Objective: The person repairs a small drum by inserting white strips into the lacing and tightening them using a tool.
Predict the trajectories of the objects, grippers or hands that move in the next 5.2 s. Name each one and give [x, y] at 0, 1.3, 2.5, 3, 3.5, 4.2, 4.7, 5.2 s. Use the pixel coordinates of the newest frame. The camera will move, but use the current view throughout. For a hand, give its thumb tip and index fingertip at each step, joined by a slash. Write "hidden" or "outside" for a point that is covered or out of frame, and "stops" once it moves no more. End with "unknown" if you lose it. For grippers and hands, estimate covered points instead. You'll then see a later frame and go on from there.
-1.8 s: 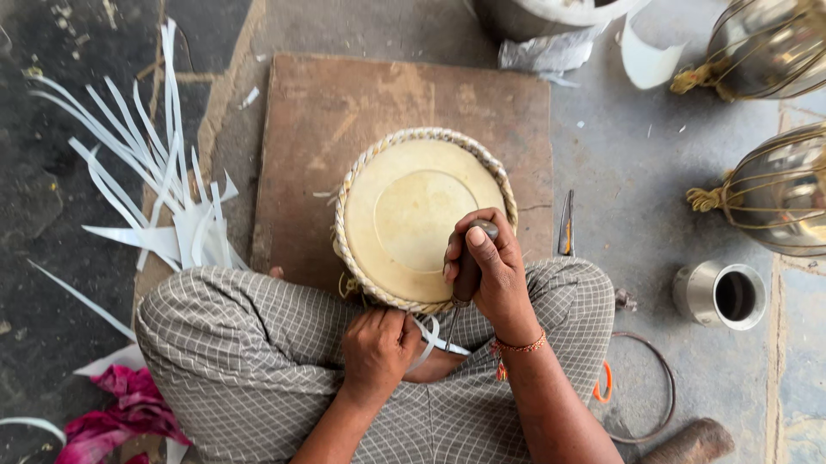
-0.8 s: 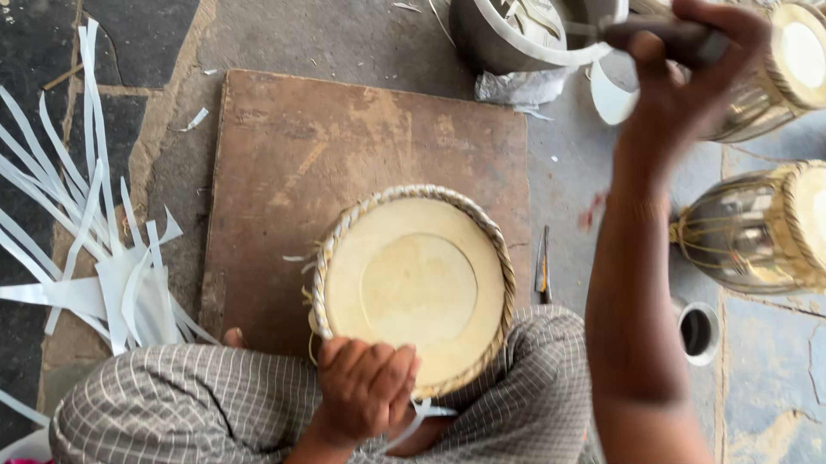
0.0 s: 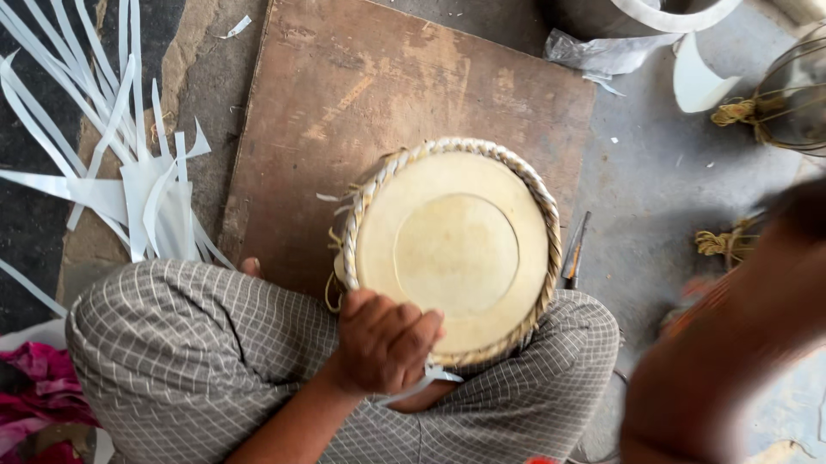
wooden-handled awl: hidden [465, 320] [424, 337] [465, 309] [462, 316] [478, 338] stops
small drum with braided rim: [452, 253] [453, 255] [449, 288] [451, 282] [455, 276] stops
thin white strip: [443, 374] [443, 374] [443, 374] [443, 374] [443, 374] [408, 370] [402, 376] [390, 404]
left hand: [440, 328]/[437, 313] [421, 305]/[429, 285] [412, 327]/[421, 317] [423, 368]/[402, 369] [394, 379]/[393, 384] [411, 397]/[405, 395] [402, 393]/[395, 389] [413, 398]/[420, 393]

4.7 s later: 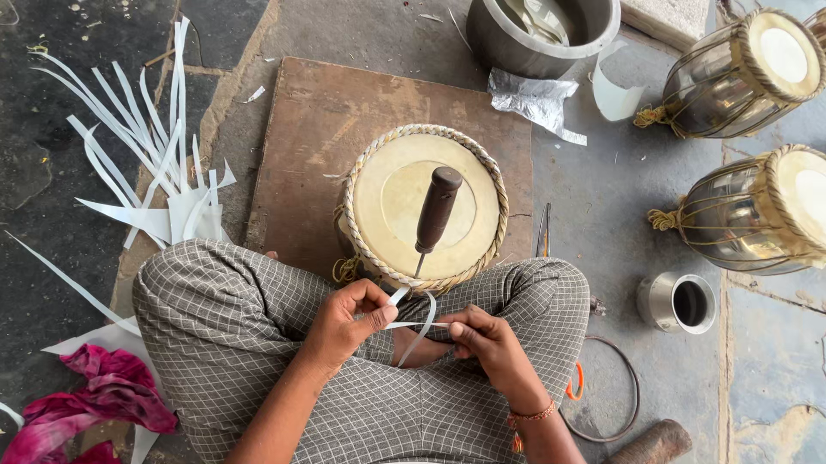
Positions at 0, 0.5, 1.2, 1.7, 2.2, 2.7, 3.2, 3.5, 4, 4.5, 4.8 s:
wooden-handled awl: [435, 217] [435, 217] [435, 217] [435, 217] [435, 217] [435, 217] [435, 217] [437, 217] [451, 221] [625, 206] [449, 342]
thin white strip: [398, 320] [389, 330] [400, 324] [402, 319] [410, 318] [416, 316] [414, 316] [415, 304] [411, 264] stops
left hand: [394, 311]/[389, 312] [406, 325]/[412, 325] [407, 327]/[409, 327] [399, 294]/[396, 299] [400, 292]/[396, 295] [405, 297]/[403, 293] [407, 295]/[403, 293] [403, 300]/[405, 294] [414, 304]/[427, 290] [414, 291]/[435, 282] [413, 302]/[426, 262]
right hand: [450, 325]/[437, 322] [414, 340]/[414, 323] [437, 320]/[432, 305] [374, 374]/[360, 348] [378, 372]/[362, 352] [381, 372]/[366, 350] [459, 272]/[468, 234] [426, 198]/[447, 151] [437, 213]/[461, 173] [559, 245]/[529, 219] [451, 358]/[439, 331]

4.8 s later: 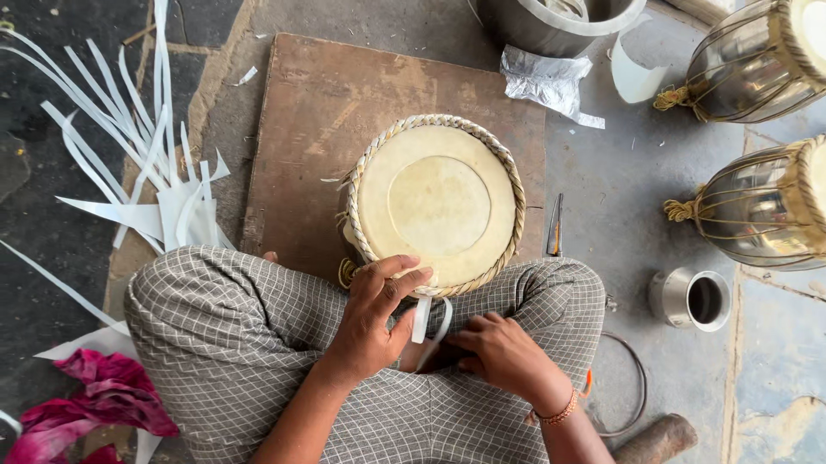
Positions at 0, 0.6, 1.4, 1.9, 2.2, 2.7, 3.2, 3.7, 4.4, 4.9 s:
wooden-handled awl: [452, 351] [455, 331] [455, 331] [455, 331] [455, 331] [455, 331] [455, 345] [550, 228] [443, 198] [432, 231]
small drum with braided rim: [436, 205] [426, 205] [422, 208] [427, 203] [429, 203] [427, 205] [432, 203] [418, 205] [424, 190] [430, 205]
thin white strip: [421, 320] [421, 320] [411, 309] [467, 246] [491, 309] [469, 266] [467, 212] stops
left hand: [413, 312]/[425, 273] [399, 318]/[371, 258] [408, 309]/[412, 284] [417, 311]/[413, 286] [420, 307]/[416, 286] [424, 295]/[420, 280] [430, 295]/[420, 277] [434, 270]/[425, 264] [413, 241]/[413, 223] [403, 239]/[405, 226]
right hand: [454, 366]/[441, 337] [398, 407]/[379, 343] [426, 297]/[432, 287] [452, 301]/[451, 255] [430, 298]/[432, 271] [468, 241]/[460, 243] [469, 359]/[463, 334] [563, 219]/[589, 197] [462, 162]/[445, 174] [443, 187]/[431, 197]

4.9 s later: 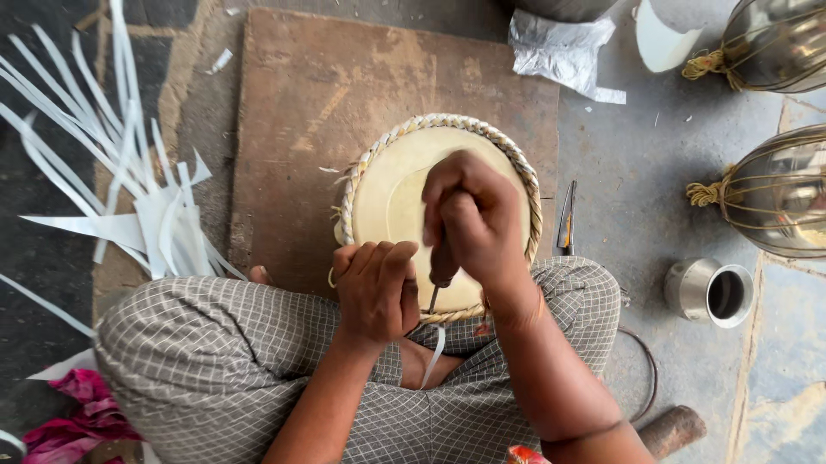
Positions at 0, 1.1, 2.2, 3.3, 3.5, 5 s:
wooden-handled awl: [443, 262] [450, 265] [450, 265] [450, 265] [452, 269] [472, 401]
thin white strip: [435, 354] [405, 358] [414, 367] [409, 360] [412, 356] [435, 341]
left hand: [409, 261]/[411, 245] [412, 339]/[392, 322] [413, 347]/[419, 341] [410, 331]/[414, 320] [417, 330]/[421, 324] [429, 318]/[444, 307]
right hand: [457, 210]/[442, 221] [392, 408]/[384, 395] [443, 367]/[442, 352] [443, 391]/[437, 372] [460, 280]/[487, 231] [464, 433]/[433, 396]

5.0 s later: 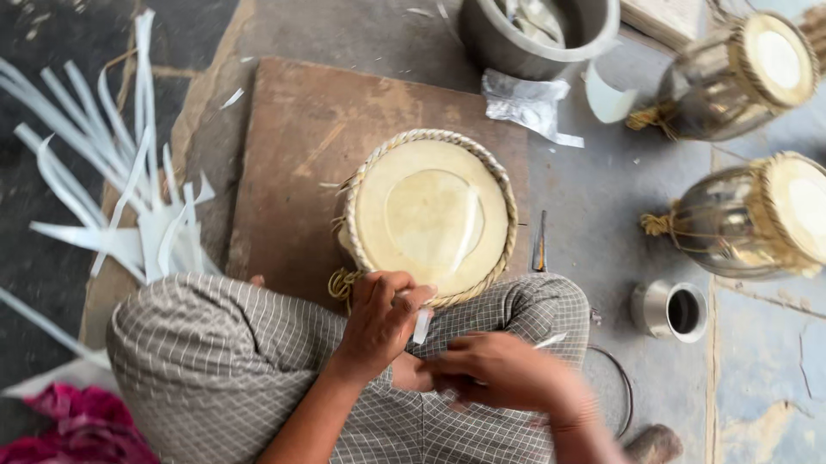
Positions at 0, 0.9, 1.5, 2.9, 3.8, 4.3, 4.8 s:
wooden-handled awl: [458, 376] [453, 359] [453, 359] [527, 221] [528, 220] [508, 215] [536, 274]
small drum with braided rim: [430, 218] [423, 210] [422, 210] [423, 194] stops
thin white strip: [422, 325] [496, 230] [503, 218] [458, 210] stops
left hand: [416, 306]/[429, 290] [428, 305]/[426, 285] [436, 304]/[426, 291] [436, 289]/[440, 273] [440, 296]/[442, 273] [439, 296]/[439, 275] [436, 303]/[428, 289]
right hand: [451, 403]/[421, 371] [458, 299]/[453, 261] [516, 220]/[502, 225] [559, 191]/[569, 173] [548, 213]/[559, 190] [526, 203]/[539, 197] [553, 294]/[512, 272]

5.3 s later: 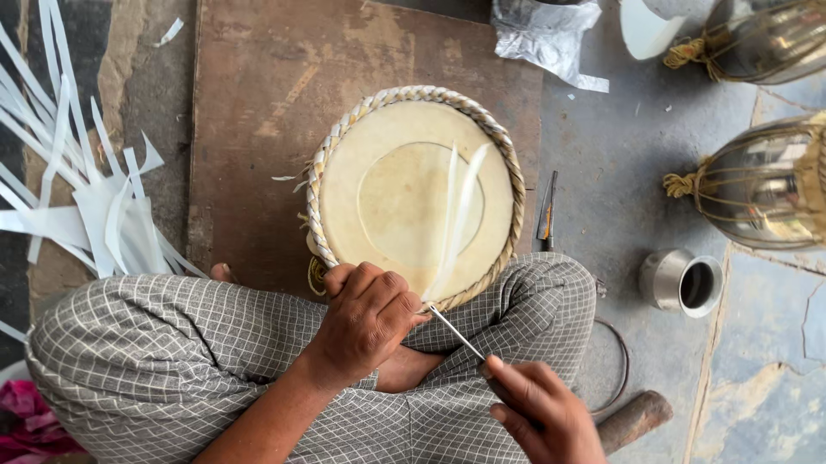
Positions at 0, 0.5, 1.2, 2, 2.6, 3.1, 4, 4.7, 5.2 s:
wooden-handled awl: [501, 379] [460, 394] [464, 427] [464, 427] [464, 427] [464, 427] [443, 377] stops
small drum with braided rim: [416, 200] [412, 204] [416, 230] [426, 232] [427, 229] [427, 229] [417, 238] [421, 229] [421, 227]
thin white strip: [449, 217] [449, 217] [419, 270] [449, 380] [434, 324] [429, 321] [406, 269] [409, 277] [424, 280]
left hand: [425, 322]/[418, 307] [428, 323]/[423, 310] [438, 267]/[431, 265] [435, 334]/[444, 324] [453, 367]/[447, 344] [456, 366]/[445, 358] [429, 302]/[400, 295] [419, 287]/[402, 291] [433, 291]/[409, 293]
right hand: [497, 402]/[490, 360] [449, 404]/[471, 355] [546, 391]/[510, 368] [448, 349]/[436, 350] [459, 394]/[453, 344] [464, 378]/[481, 337] [418, 402]/[430, 340] [414, 393]/[417, 342] [418, 389]/[415, 344]

